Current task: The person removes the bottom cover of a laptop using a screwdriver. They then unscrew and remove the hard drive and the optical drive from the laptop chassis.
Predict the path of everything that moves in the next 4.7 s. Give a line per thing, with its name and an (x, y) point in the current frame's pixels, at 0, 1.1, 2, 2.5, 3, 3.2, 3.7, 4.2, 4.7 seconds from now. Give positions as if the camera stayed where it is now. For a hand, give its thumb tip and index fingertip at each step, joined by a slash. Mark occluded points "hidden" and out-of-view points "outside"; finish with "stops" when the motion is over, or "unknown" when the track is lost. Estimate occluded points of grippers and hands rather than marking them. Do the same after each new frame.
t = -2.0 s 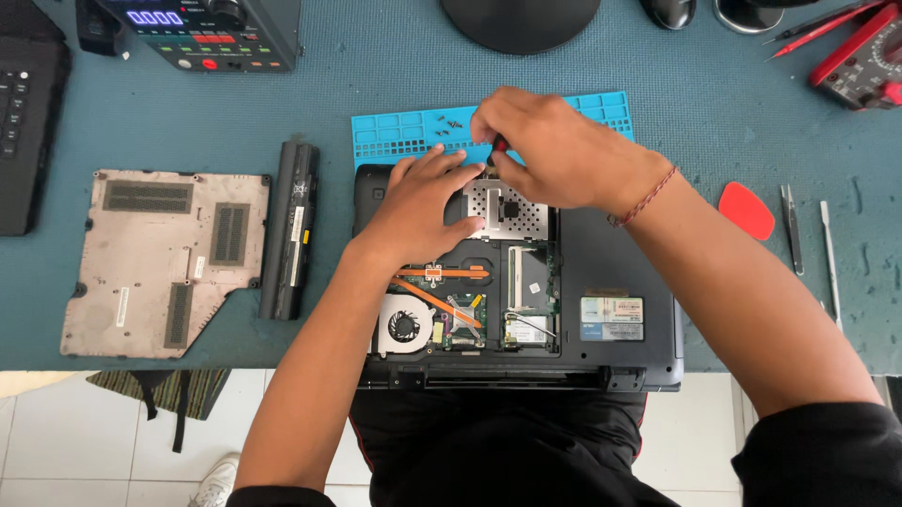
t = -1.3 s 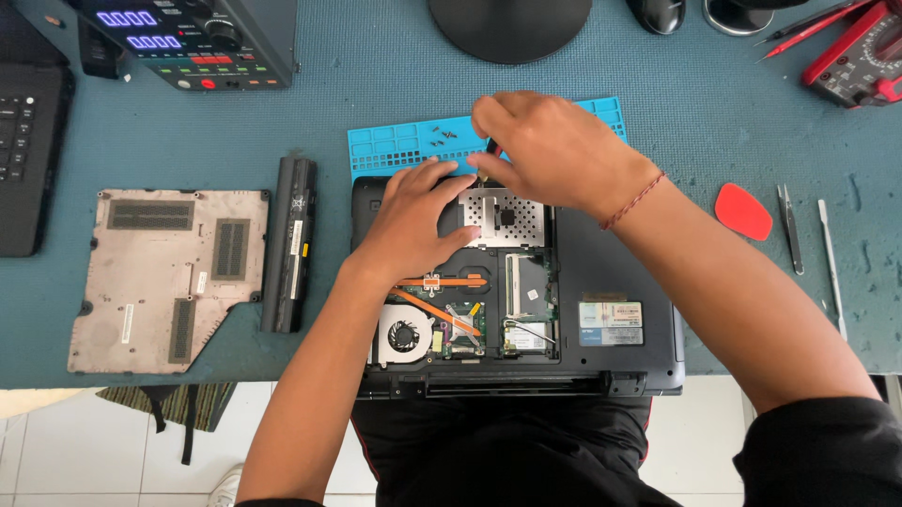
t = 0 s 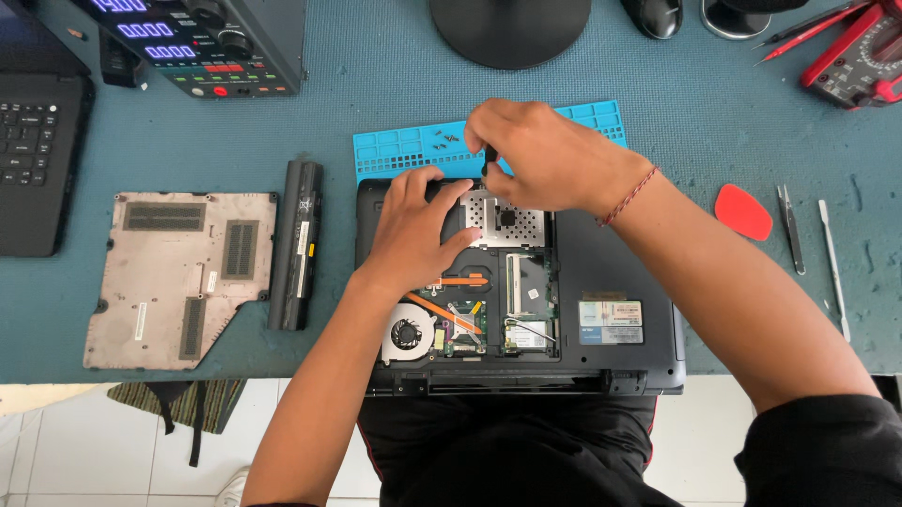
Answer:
black and red screwdriver: (489, 156) (490, 151) (492, 150) (494, 151) (570, 163) (583, 168) (590, 161) (624, 166) (624, 166)
left hand: (472, 232)/(466, 186) (471, 234)/(466, 188) (474, 230)/(466, 185) (474, 231)/(468, 184) (472, 228)/(467, 185) (500, 219)/(503, 190) (530, 182)/(530, 182) (554, 134)/(549, 137) (550, 133)/(546, 130)
right hand: (493, 168)/(488, 153) (485, 159)/(491, 145) (484, 154)/(497, 144) (489, 152)/(495, 142) (576, 138)/(586, 143) (591, 147)/(601, 151) (605, 143)/(614, 141) (642, 153)/(651, 152) (644, 154)/(652, 153)

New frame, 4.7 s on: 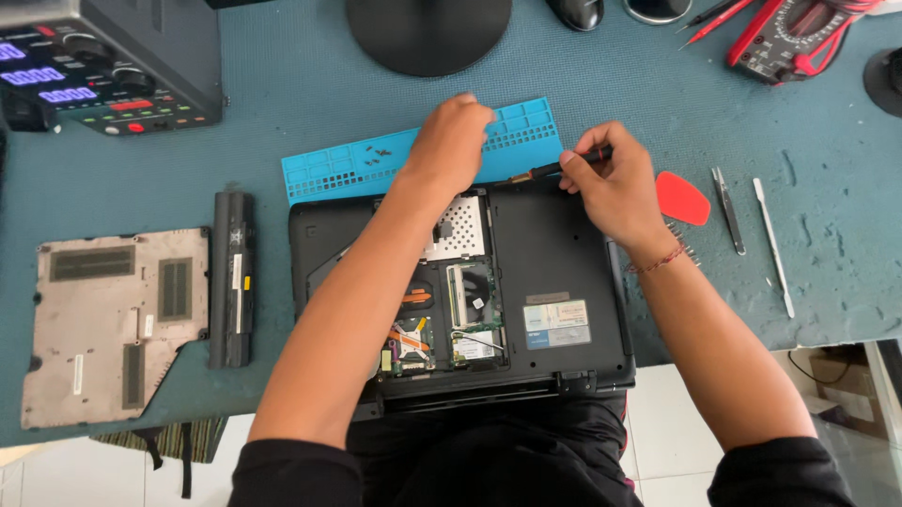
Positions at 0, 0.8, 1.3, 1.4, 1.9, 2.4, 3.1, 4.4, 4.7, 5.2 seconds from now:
black and red screwdriver: (552, 168) (484, 166) (475, 166) (476, 168) (473, 170) (466, 172) (457, 191) (456, 178) stops
left hand: (482, 139)/(478, 136) (455, 250)/(453, 190) (456, 252)/(454, 185) (455, 252)/(455, 191) (456, 252)/(455, 189) (455, 253)/(453, 193) (443, 251)/(438, 188) (460, 236)/(448, 178) (462, 236)/(453, 182) (461, 238)/(456, 187)
right hand: (569, 154)/(577, 152) (487, 145)/(501, 145) (476, 146)/(489, 146) (476, 148)/(490, 147) (473, 151)/(483, 144) (454, 162)/(483, 163) (463, 186)/(468, 183) (471, 180)/(437, 179) (446, 166)/(462, 162) (449, 163)/(459, 163)

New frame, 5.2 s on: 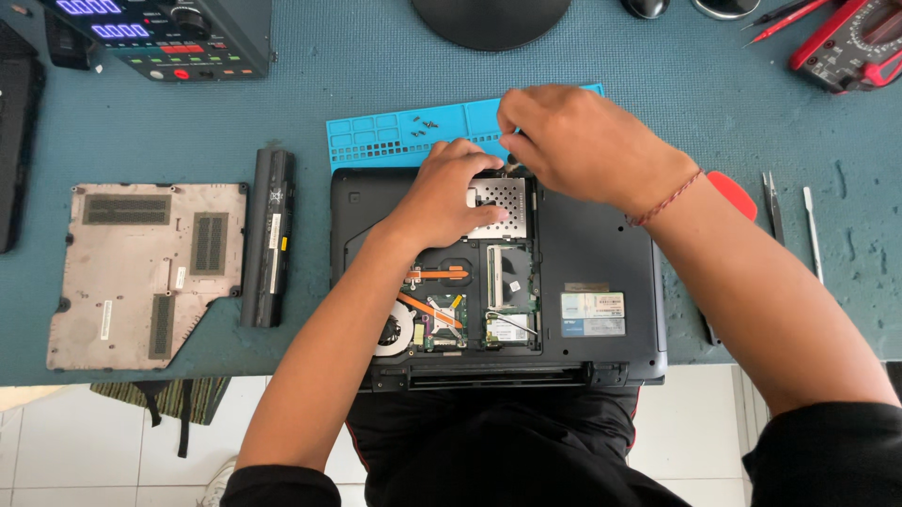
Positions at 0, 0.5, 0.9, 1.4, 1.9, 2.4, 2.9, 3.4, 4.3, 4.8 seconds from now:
black and red screwdriver: (512, 155) (509, 159) (507, 165) (505, 164) (510, 160) (521, 150) (518, 147) (515, 153) (528, 140) (602, 165)
left hand: (505, 216)/(503, 164) (504, 215)/(501, 166) (504, 215)/(503, 169) (504, 215)/(503, 167) (497, 199)/(500, 165) (489, 176)/(503, 172) (487, 205)/(502, 173) stops
right hand: (512, 135)/(522, 135) (512, 144)/(508, 134) (497, 144)/(525, 127) (498, 141)/(524, 128) (501, 141)/(529, 123) (507, 144)/(535, 131) (502, 146)/(527, 129) (508, 144)/(525, 135) (519, 133)/(535, 128) (628, 136)/(634, 144)

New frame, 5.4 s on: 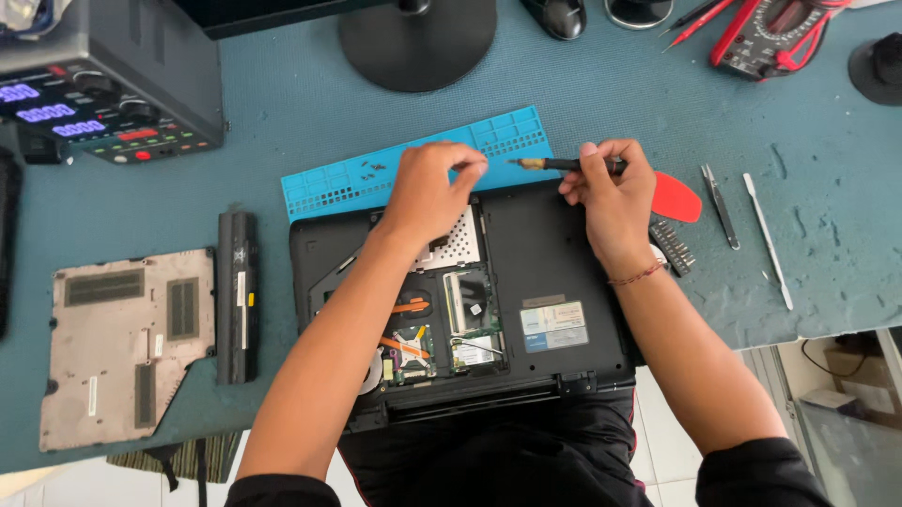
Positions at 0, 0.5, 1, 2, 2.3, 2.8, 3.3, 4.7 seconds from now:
black and red screwdriver: (567, 165) (576, 160) (553, 153) (594, 148) (600, 159) stops
hard drive in perforated metal caddy: (454, 242) (454, 242) (454, 242) (454, 242) (432, 240) stops
left hand: (481, 164)/(490, 162) (475, 144)/(469, 144) (439, 200)/(446, 171) (401, 282)/(381, 226) (402, 286)/(380, 229) (401, 258)/(386, 213) (398, 252)/(390, 211) (385, 243)/(373, 198)
right hand: (589, 145)/(593, 152) (593, 157)/(602, 157) (571, 166)/(583, 169) (595, 161)/(608, 144) (412, 259)/(394, 235) (468, 226)/(452, 181) (462, 247)/(464, 196) (454, 256)/(451, 192)

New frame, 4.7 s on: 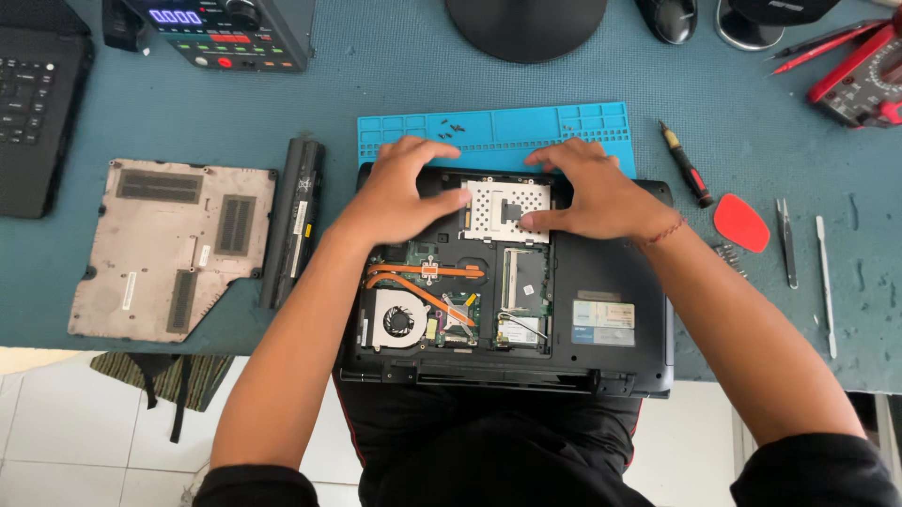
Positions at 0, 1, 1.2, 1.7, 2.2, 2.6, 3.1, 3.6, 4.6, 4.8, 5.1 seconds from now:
left hand: (465, 198)/(457, 153) (473, 281)/(458, 228) (473, 281)/(458, 228) (475, 281)/(458, 229) (481, 252)/(462, 174) (480, 241)/(466, 181) (477, 237)/(472, 185) (490, 233)/(479, 186) (466, 192)/(476, 170) (436, 180)/(451, 152) (435, 200)/(445, 160)
right hand: (523, 228)/(530, 165) (506, 240)/(492, 187) (502, 238)/(493, 190) (498, 241)/(496, 185) (501, 237)/(498, 194) (496, 237)/(498, 185) (495, 236)/(494, 188) (487, 223)/(495, 184) (532, 186)/(527, 170) (492, 213)/(469, 191) (488, 205)/(470, 195)

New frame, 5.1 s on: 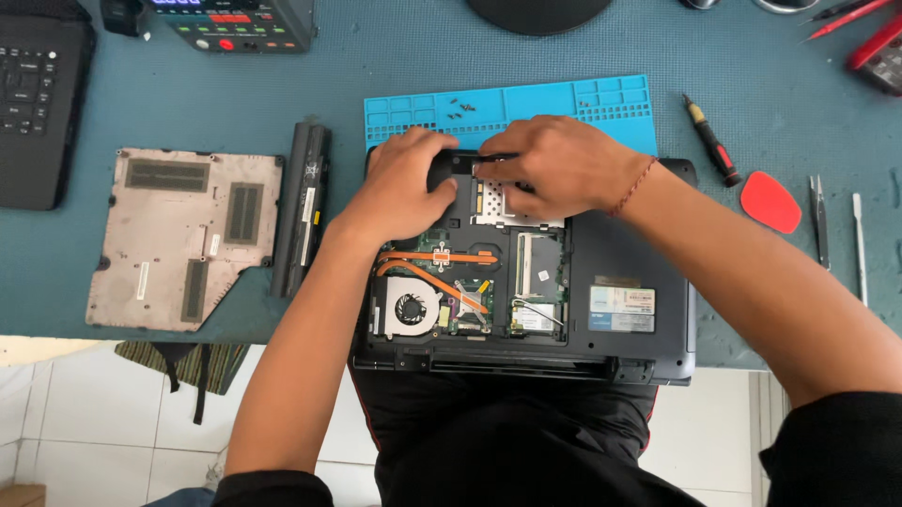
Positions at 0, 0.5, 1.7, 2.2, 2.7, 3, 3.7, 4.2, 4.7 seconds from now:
hard drive in perforated metal caddy: (512, 200) (515, 204) (519, 170) (577, 173) (600, 194) (600, 196) (593, 232) (582, 261) (587, 264)
left hand: (449, 183)/(459, 141) (459, 197)/(460, 150) (508, 178)/(483, 160) (561, 188)/(550, 162) (584, 212)/(580, 180) (579, 209)/(569, 180) (576, 239)/(563, 225) (586, 292)/(567, 276) (594, 299)/(573, 280)
right hand: (505, 187)/(486, 177) (498, 184)/(477, 175) (516, 211)/(515, 127) (621, 167)/(563, 153) (655, 190)/(593, 182) (649, 191)/(592, 200) (601, 198)/(582, 205) (594, 214)/(573, 227) (593, 218)/(570, 224)

